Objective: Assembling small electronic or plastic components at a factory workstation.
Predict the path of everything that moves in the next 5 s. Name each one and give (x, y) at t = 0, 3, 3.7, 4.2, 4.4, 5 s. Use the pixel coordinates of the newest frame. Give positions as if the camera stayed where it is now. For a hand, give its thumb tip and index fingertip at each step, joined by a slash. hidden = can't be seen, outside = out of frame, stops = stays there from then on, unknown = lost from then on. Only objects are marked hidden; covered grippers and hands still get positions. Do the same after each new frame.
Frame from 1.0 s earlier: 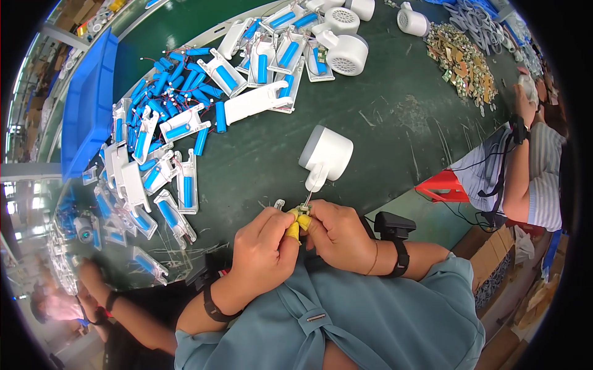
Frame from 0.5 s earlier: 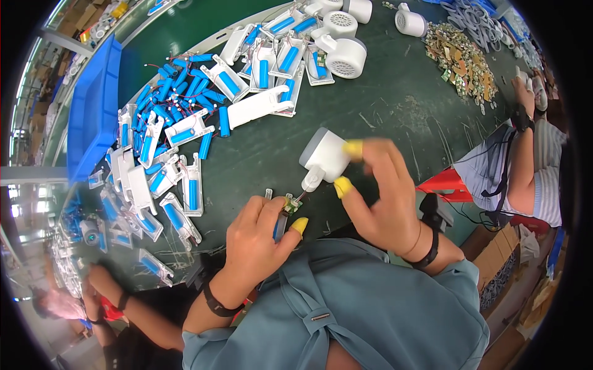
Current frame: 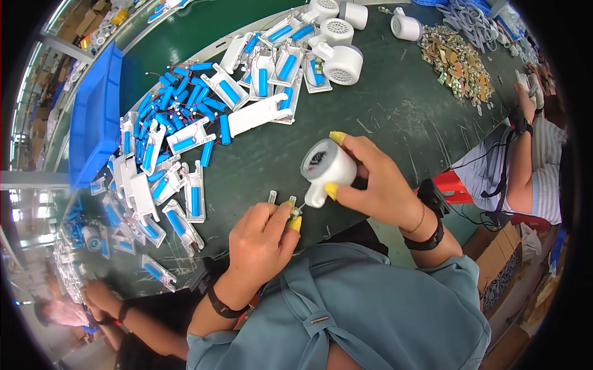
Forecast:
white round fan head with wired circuit board: (328, 165) hidden (313, 200) (86, 237) (94, 266) (88, 257)
white handle shell with blue battery: (281, 205) (277, 213) (268, 246) (101, 277) (101, 276) (104, 260)
left hand: (289, 227)/(290, 207) (279, 237)/(286, 221) (282, 249)/(286, 231) (86, 267)/(87, 262) (84, 267)/(83, 267) (145, 281)/(135, 265)

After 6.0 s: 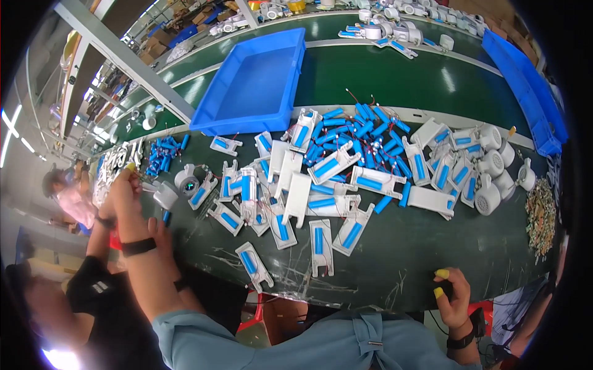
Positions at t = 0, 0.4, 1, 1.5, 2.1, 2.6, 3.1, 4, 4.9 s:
white round fan head with wired circuit board: (166, 195) (197, 85) hidden hidden hidden hidden hidden hidden hidden
white round fan head with wired circuit board: (487, 198) (487, 198) (487, 198) (494, 165) (472, 226) (464, 245) (454, 247) (440, 253) (434, 257)
white handle shell with blue battery: (253, 266) (253, 266) (253, 266) (253, 266) (253, 266) (275, 270) (350, 284) hidden hidden
left hand: (129, 167)/(135, 168) (151, 82)/(156, 81) (181, 120)/(183, 113) (231, 239)/(235, 233) (232, 281)/(243, 268) (259, 291)/(271, 281) (327, 289)/(346, 286) (380, 286)/(396, 266) (387, 285)/(408, 266)
right hand: (439, 293)/(441, 275) (438, 297)/(439, 283) (434, 290)/(435, 277) (479, 181)/(486, 169) (480, 260)/(479, 248) (455, 294)/(451, 276) (443, 292)/(434, 282) (409, 292)/(404, 295) (406, 297)/(406, 296)

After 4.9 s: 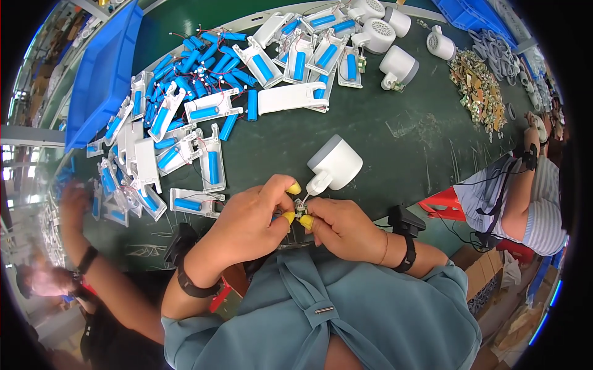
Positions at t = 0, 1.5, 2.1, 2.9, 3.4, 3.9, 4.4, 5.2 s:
white round fan head with wired circuit board: (335, 163) (332, 160) (328, 164) (323, 187) (270, 228) (155, 192) (74, 217) hidden
white handle shell with blue battery: hidden (292, 234) (292, 239) (301, 251) (244, 276) (152, 244) (84, 227) hidden
left hand: (280, 217)/(293, 186) (293, 218)/(292, 193) (284, 215)/(289, 190) (296, 238)/(307, 218) (214, 264)/(225, 229) (113, 229)/(119, 213) (66, 214)/(68, 219) (99, 174)/(95, 169)
right hand: (313, 223)/(313, 221) (318, 226)/(307, 206) (339, 186)/(339, 133) (346, 197)/(331, 157) (305, 215)/(279, 192) (309, 214)/(291, 199) (315, 209)/(300, 204) (405, 91)/(382, 99)

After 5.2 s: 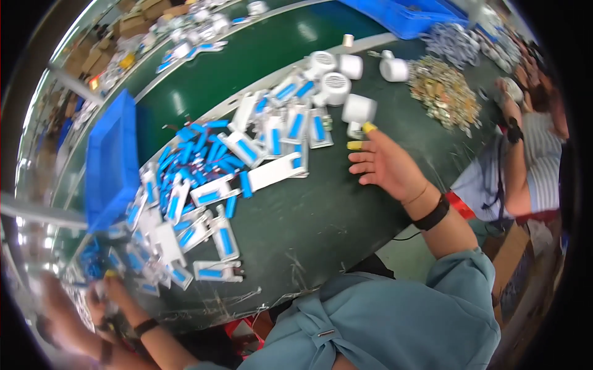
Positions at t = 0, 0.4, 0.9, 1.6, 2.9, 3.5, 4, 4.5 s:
white round fan head with wired circuit board: (359, 110) (364, 119) (337, 175) (332, 177) (322, 198) stops
white handle shell with blue battery: (180, 275) (160, 279) (181, 300) (275, 266) (306, 269) hidden hidden (259, 285)
left hand: (124, 249)/(120, 244) (140, 281)/(134, 276) (167, 300)/(157, 293) (273, 285)/(256, 252) (292, 264)/(294, 249) (296, 262)/(295, 251) (296, 261)/(296, 252) (302, 263)/(303, 251)
right hand: (373, 133)/(357, 147) (374, 146)/(361, 150) (340, 215)/(325, 210) (333, 226)/(323, 224) (317, 252)/(308, 251) (315, 257)/(311, 247) (314, 255)/(309, 243) (315, 254)/(311, 240)

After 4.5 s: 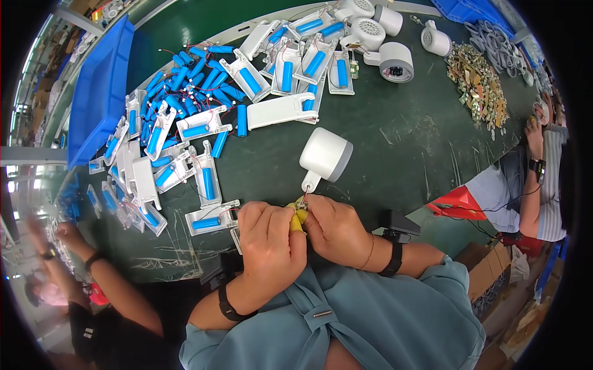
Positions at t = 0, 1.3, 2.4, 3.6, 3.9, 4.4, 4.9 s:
white round fan head with wired circuit board: (326, 155) (306, 159) (290, 211) hidden hidden hidden hidden
white round fan head with wired circuit board: (396, 62) (396, 62) (396, 62) (396, 62) (391, 60) (398, 62) (335, 171)
white handle shell with blue battery: (237, 239) (261, 228) (288, 259) hidden hidden hidden hidden
white handle shell with blue battery: hidden hidden hidden hidden (116, 230) (249, 271) (290, 245)
left hand: (288, 226)/(293, 212) (278, 221)/(276, 210) (277, 261)/(276, 247) (79, 204)/(79, 202) (88, 243)/(87, 231) (245, 250)/(249, 241) (278, 235)/(284, 222)
right hand: (305, 216)/(304, 199) (283, 226)/(292, 210) (334, 196)/(324, 161) (346, 175)/(339, 153) (393, 68)/(402, 42) (389, 78)/(381, 71) (313, 224)/(302, 225)

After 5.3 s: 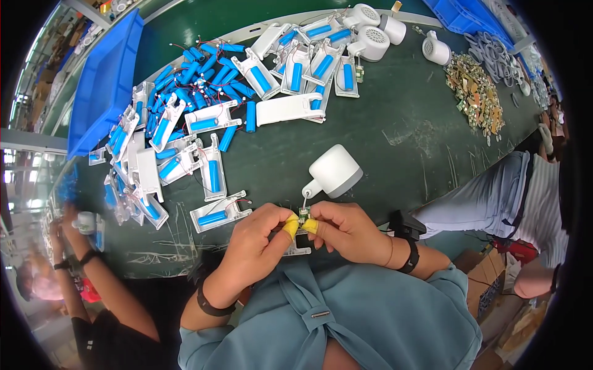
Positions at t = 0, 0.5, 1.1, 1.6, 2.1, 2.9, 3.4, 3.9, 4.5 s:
white round fan head with wired circuit board: (335, 171) (334, 172) (331, 171) (319, 173) (312, 172) (318, 171) (309, 168) (312, 173) (312, 175)
white handle shell with blue battery: (294, 248) (297, 250) (283, 247) (283, 244) (281, 242) (279, 239) (269, 241) (269, 243) (274, 240)
left hand: (284, 232)/(290, 219) (287, 231)/(289, 218) (277, 227)/(285, 211) (290, 226)/(286, 213) (276, 223)/(276, 209) (283, 228)/(281, 208) (277, 229)/(275, 214) (280, 233)/(280, 215) (280, 234)/(280, 217)
right hand: (314, 225)/(307, 226) (309, 223)/(306, 217) (301, 227)/(301, 212) (294, 232)/(300, 208) (295, 231)/(299, 212) (324, 201)/(350, 151) (317, 199)/(341, 150) (318, 203)/(343, 153) (320, 205)/(337, 155)

